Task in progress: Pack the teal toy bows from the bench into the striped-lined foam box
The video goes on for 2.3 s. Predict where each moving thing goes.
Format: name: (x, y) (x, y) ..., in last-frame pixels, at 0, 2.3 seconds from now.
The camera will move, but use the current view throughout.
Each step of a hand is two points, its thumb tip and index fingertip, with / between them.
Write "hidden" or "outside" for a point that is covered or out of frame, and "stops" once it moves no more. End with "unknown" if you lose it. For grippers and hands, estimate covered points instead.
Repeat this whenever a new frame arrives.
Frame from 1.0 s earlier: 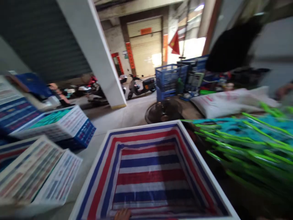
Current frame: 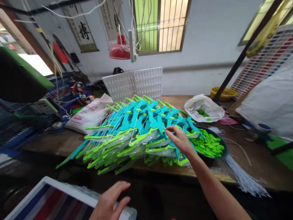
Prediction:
left hand: (127, 188)/(130, 181) outside
right hand: (164, 130)/(165, 131) outside

